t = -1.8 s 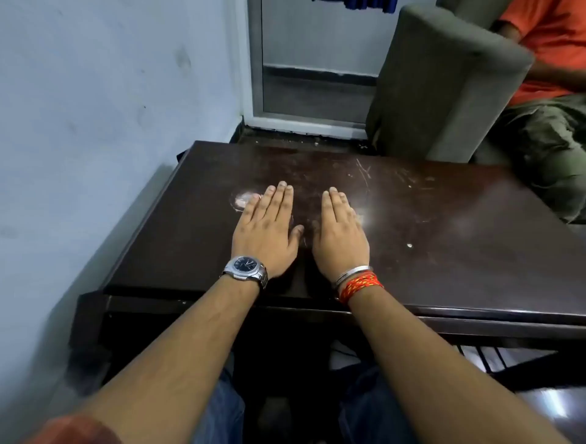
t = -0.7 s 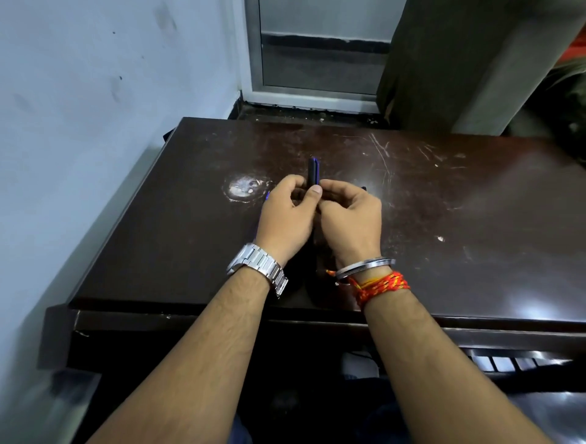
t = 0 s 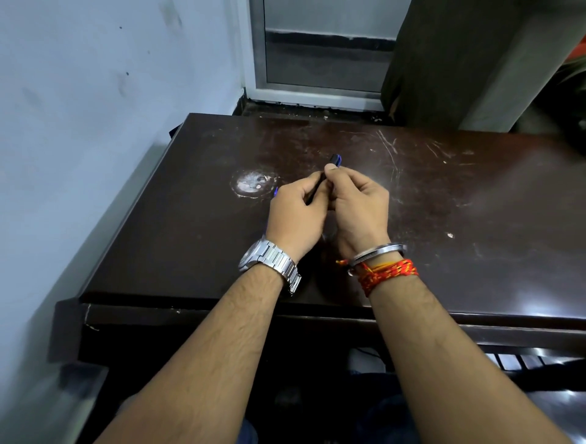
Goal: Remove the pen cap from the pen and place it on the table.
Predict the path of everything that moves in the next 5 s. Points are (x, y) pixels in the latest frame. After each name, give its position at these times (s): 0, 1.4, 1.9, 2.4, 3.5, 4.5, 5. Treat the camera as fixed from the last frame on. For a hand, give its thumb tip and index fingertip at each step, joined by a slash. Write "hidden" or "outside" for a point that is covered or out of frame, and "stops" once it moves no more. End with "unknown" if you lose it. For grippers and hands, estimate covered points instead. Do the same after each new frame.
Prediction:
black pen barrel: (313, 194) (311, 222) (327, 212) (324, 209) stops
black pen cap with blue clip: (333, 165) (338, 219) stops
black pen grip with blue tip: hidden (317, 185) (335, 173) stops
left hand: (327, 181)/(335, 177) (332, 203)/(318, 195) (334, 207)/(328, 210) (332, 201)/(324, 203) stops
right hand: (325, 171)/(318, 176) (338, 175)/(340, 210) (332, 175)/(325, 191) (324, 173)/(327, 179) (325, 177)/(332, 170) (321, 171)/(334, 166) (323, 175)/(339, 169)

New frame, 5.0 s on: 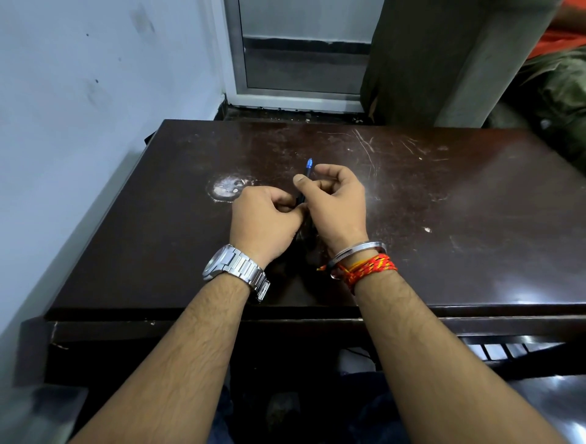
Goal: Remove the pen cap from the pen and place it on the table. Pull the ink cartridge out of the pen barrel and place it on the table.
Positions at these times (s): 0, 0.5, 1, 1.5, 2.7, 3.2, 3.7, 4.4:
black pen barrel: (299, 206) (297, 211) (277, 214) (287, 215) hidden hidden (259, 206) (298, 212)
black pen grip with blue tip: (309, 170) (329, 159) (327, 204) hidden (325, 221) stops
blue ink cartridge: hidden (311, 186) (289, 182) (298, 181) (343, 195) (343, 194) hidden hidden
blue ink cartridge: hidden hidden hidden hidden (258, 202) (258, 202) (263, 210) (317, 160)
left hand: (304, 204)/(300, 206) (306, 209)/(301, 215) (291, 203)/(284, 212) (297, 202)/(291, 212) (275, 199)/(275, 221) (261, 225)/(252, 225) (263, 222)/(254, 225) (283, 202)/(294, 218)
right hand: (296, 175)/(313, 169) (326, 165)/(340, 156) (325, 205)/(330, 209) (305, 181)/(300, 200) (337, 199)/(347, 202) (342, 195)/(343, 199) (304, 196)/(304, 201) (320, 155)/(311, 165)

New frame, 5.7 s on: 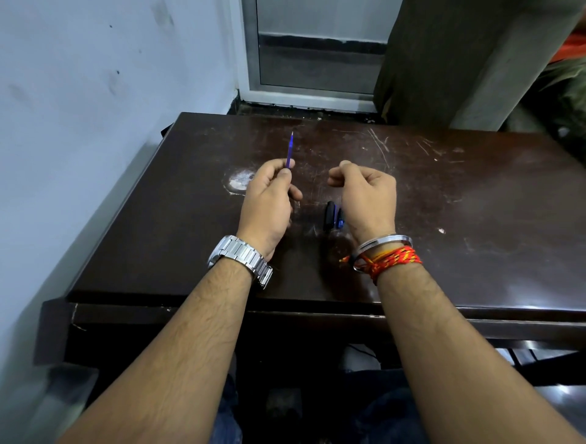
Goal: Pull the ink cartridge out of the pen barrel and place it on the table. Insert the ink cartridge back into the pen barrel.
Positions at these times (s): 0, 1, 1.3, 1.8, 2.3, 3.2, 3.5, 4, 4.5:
black pen barrel: hidden (296, 208) (314, 234) (318, 235) (313, 228) (304, 206) (307, 206) (310, 204) (314, 206)
black pen grip with blue tip: (340, 218) (332, 189) (344, 155) (336, 155) (320, 172) (311, 169) (316, 170) stops
blue ink cartridge: (289, 154) (297, 168) (312, 186) (323, 191) (316, 194) hidden hidden hidden hidden
left hand: (283, 170)/(298, 163) (300, 187)/(309, 186) (319, 209)/(324, 207) (327, 216)/(332, 215) (324, 208)/(324, 202) (318, 201)/(314, 184) (318, 206)/(306, 183) (320, 210)/(308, 180) (320, 202)/(306, 181)
right hand: (344, 162)/(327, 177) (336, 174)/(329, 194) (349, 153)/(343, 154) (340, 150)/(337, 141) (322, 166)/(314, 163) (304, 175)/(317, 171) (300, 177)/(314, 169) (304, 178)/(309, 174) (306, 173)/(308, 170)

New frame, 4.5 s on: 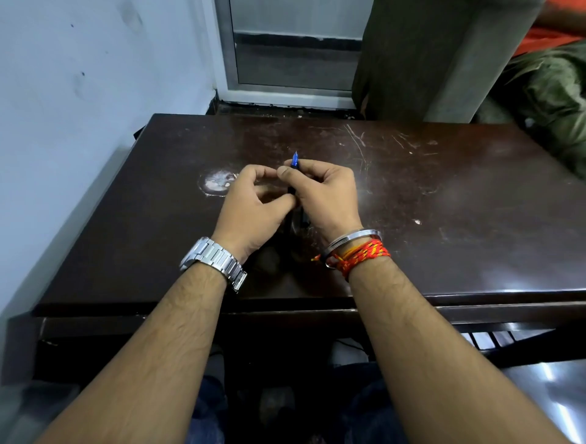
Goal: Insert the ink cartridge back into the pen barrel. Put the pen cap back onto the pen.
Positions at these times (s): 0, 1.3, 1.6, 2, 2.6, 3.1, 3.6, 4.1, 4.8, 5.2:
black pen barrel: (290, 203) (275, 218) (276, 223) (290, 230) (285, 205) (286, 208) (284, 210) (287, 214) (212, 204) (207, 207)
black pen cap with blue clip: (304, 215) (304, 215) (304, 209) (314, 151) (291, 163) (296, 162) (296, 162) (293, 166) (217, 183) (205, 189)
black pen grip with blue tip: (294, 167) (272, 168) (276, 175) (298, 185) hidden hidden hidden hidden hidden hidden
left hand: (296, 199)/(281, 178) (290, 200)/(275, 186) (291, 204)/(278, 191) (304, 220)/(297, 203) (294, 206)/(287, 184) (293, 224)/(291, 197) (294, 221)/(264, 170) (295, 227)/(271, 180) (210, 218)/(203, 212) (218, 222)/(203, 220)
right hand: (281, 171)/(282, 167) (320, 154)/(310, 180) (300, 210)/(315, 214) (315, 148)/(311, 149) (278, 175)/(292, 141) (281, 178)/(302, 131) (275, 195)/(303, 129) (276, 193)/(291, 140) (301, 181)/(311, 171) (321, 208)/(334, 203)

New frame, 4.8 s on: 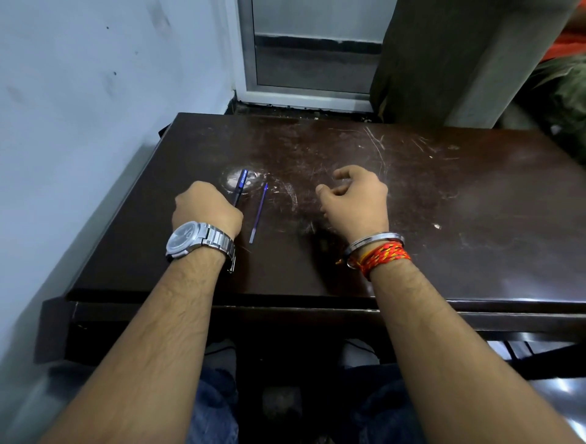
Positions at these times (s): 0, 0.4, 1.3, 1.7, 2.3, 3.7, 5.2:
black pen barrel: (234, 201) (230, 203) hidden hidden (231, 215) stops
black pen cap with blue clip: (242, 180) (231, 186) stops
black pen barrel: hidden hidden hidden (367, 191) (291, 199) (297, 217) (305, 200)
black pen cap with blue clip: (358, 182) (358, 182) (363, 186) (363, 174) (282, 158) (331, 212) (331, 212)
left hand: (232, 215)/(225, 209) (239, 219)/(225, 216) (255, 206)/(245, 209) (270, 196)/(265, 198) (290, 174)/(298, 186) (314, 196)/(306, 189) (314, 197)/(309, 194)
right hand: (321, 181)/(331, 172) (340, 209)/(353, 204) (360, 203)/(367, 201) (366, 198)/(364, 189) (297, 193)/(306, 180) (323, 168)/(328, 186) (306, 172)/(322, 159)

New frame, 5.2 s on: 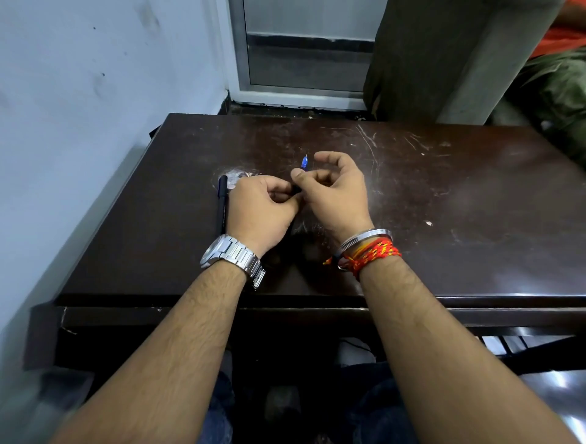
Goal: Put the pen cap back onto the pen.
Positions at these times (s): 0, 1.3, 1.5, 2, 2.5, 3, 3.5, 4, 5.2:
black pen grip with blue tip: (303, 168) (305, 166) (305, 163) (329, 171) (327, 199) hidden hidden hidden (333, 207)
black pen barrel: (296, 200) (294, 199) (295, 201) (282, 220) (283, 221) (293, 200) (266, 188) (273, 192) hidden
blue ink cartridge: hidden hidden hidden (293, 174) (296, 178) (305, 172) (314, 176) (295, 177) (243, 190)
left hand: (305, 196)/(300, 193) (305, 195)/(301, 190) (306, 196)/(302, 193) (300, 192)/(291, 193) (302, 196)/(294, 196) (304, 199)/(300, 198) (290, 185)/(294, 191) (297, 190)/(299, 200) (233, 208)/(238, 207)
right hand: (296, 171)/(312, 158) (303, 167)/(324, 152) (301, 170)/(319, 158) (326, 178)/(327, 178) (332, 196)/(331, 204) (301, 173)/(299, 184) (320, 157)/(318, 164) (323, 156)/(317, 165) (360, 150)/(341, 163)

